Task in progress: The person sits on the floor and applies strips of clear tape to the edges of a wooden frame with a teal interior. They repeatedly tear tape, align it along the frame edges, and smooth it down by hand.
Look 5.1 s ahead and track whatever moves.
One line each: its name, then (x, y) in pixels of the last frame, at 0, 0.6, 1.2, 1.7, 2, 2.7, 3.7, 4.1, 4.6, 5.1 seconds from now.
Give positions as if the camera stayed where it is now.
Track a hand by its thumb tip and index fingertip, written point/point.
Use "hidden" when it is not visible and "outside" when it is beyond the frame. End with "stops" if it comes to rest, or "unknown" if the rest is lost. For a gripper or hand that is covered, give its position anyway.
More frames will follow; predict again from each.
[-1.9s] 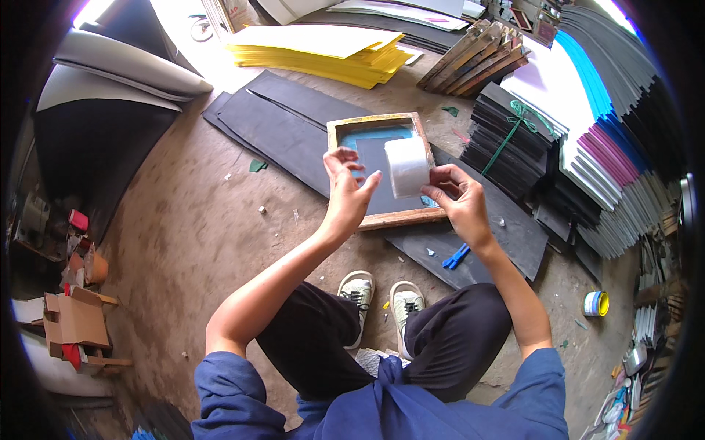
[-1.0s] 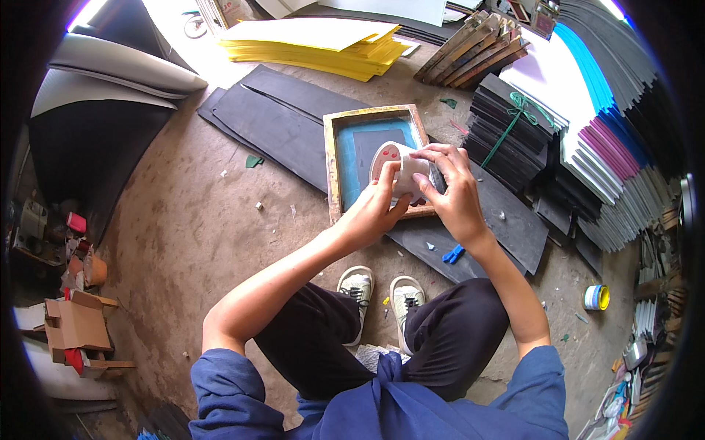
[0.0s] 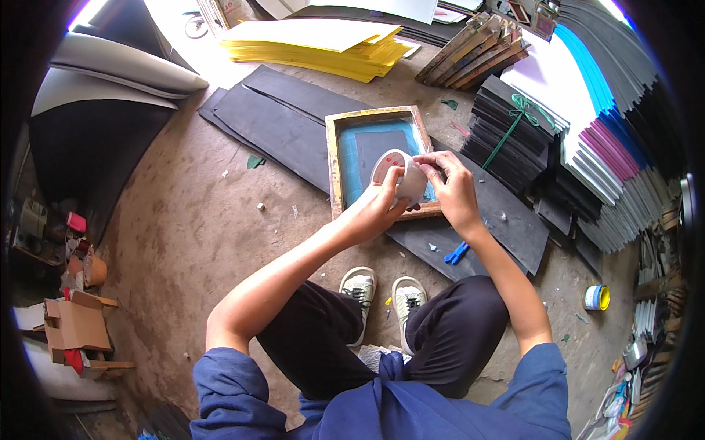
roll of clear tape: (399, 177) (392, 183) (405, 187) (402, 183) (382, 189) (399, 194) (359, 198) (340, 193) (325, 198) (317, 206)
strip of clear tape: hidden hidden hidden hidden hidden (427, 182) (424, 173) (417, 175) (400, 187) (394, 200)
left hand: (408, 203)/(403, 172) (401, 209)/(400, 182) (409, 196)/(401, 171) (407, 203)/(401, 182) (396, 191)/(383, 185) (402, 195)/(390, 183) (366, 192)/(350, 190) (353, 184)/(335, 183) (337, 184)/(332, 188) (323, 192)/(316, 201)
right hand: (425, 166)/(422, 158) (419, 176)/(418, 171) (421, 172)/(420, 163) (422, 172)/(424, 168) (416, 177)/(417, 175) (435, 173)/(440, 173) (474, 154)/(478, 155) (478, 153)/(483, 156) (463, 170)/(468, 173) (460, 190)/(463, 193)

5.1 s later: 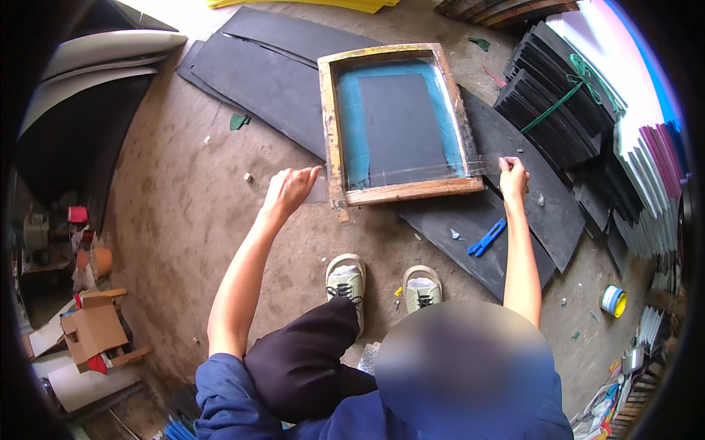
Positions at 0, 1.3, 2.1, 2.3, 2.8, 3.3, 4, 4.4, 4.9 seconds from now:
roll of clear tape: (311, 186) (299, 200) (313, 205) (325, 204) (323, 206) (341, 206) (352, 214) stops
blue utility knife: (487, 238) (487, 238) (487, 238) (487, 238) (487, 238) (487, 238) (478, 226) (398, 210) (392, 207)
strip of clear tape: (413, 173) (396, 195) (404, 192) (415, 188) (405, 188) (422, 184) (442, 180) stops
left hand: (317, 168)/(310, 177) (303, 178)/(296, 188) (317, 186)/(315, 191) (326, 186)/(323, 189) (327, 190)/(322, 198) (354, 194)/(338, 193) (387, 197)/(373, 203) stops
right hand: (498, 161)/(501, 163) (473, 186)/(490, 179) (481, 174)/(489, 176) (484, 170)/(501, 167) (355, 224)/(358, 188) (445, 204)/(448, 202) (481, 217)/(493, 210) (398, 215)/(407, 215) (397, 215)/(402, 212)

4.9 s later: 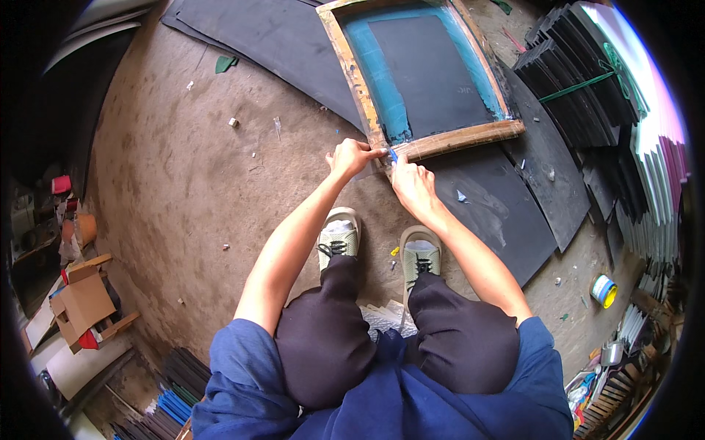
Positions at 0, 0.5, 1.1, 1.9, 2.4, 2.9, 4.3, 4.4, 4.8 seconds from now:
roll of clear tape: (352, 164) (351, 168) (417, 155) (485, 182) stops
blue utility knife: (395, 159) (420, 188) (486, 192) (495, 211) stops
wooden frame with teal screen: (421, 73) (421, 73) (421, 73) (424, 70) (401, 70) (399, 70) stops
strip of clear tape: (454, 139) (456, 138) (456, 138) (460, 136) (412, 140) (416, 141) (422, 131) (427, 125) (435, 105)
left hand: (385, 152)/(372, 158) (365, 156)/(354, 160) (407, 170)/(408, 146) (400, 183)/(418, 168) (323, 172)/(341, 161) (361, 143)/(365, 127) (333, 129)/(330, 119) (322, 128)/(317, 118) (282, 118)/(272, 103)
right hand: (398, 169)/(404, 165) (418, 192)/(427, 196) (479, 186)/(485, 184) (515, 140)/(524, 130) (489, 141)/(494, 130) (471, 133)/(471, 128) (510, 124)/(511, 123) (528, 125)/(529, 124) (573, 125)/(576, 119)

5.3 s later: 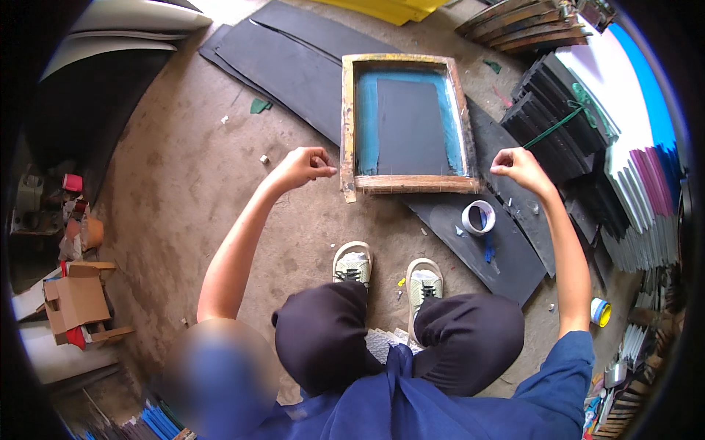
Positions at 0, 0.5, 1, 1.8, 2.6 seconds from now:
left hand: (335, 173)/(327, 171) (348, 184)/(342, 183) (351, 174)/(349, 170) stops
right hand: (494, 172)/(495, 168) (470, 183)/(473, 183) (466, 176)/(466, 172) stops

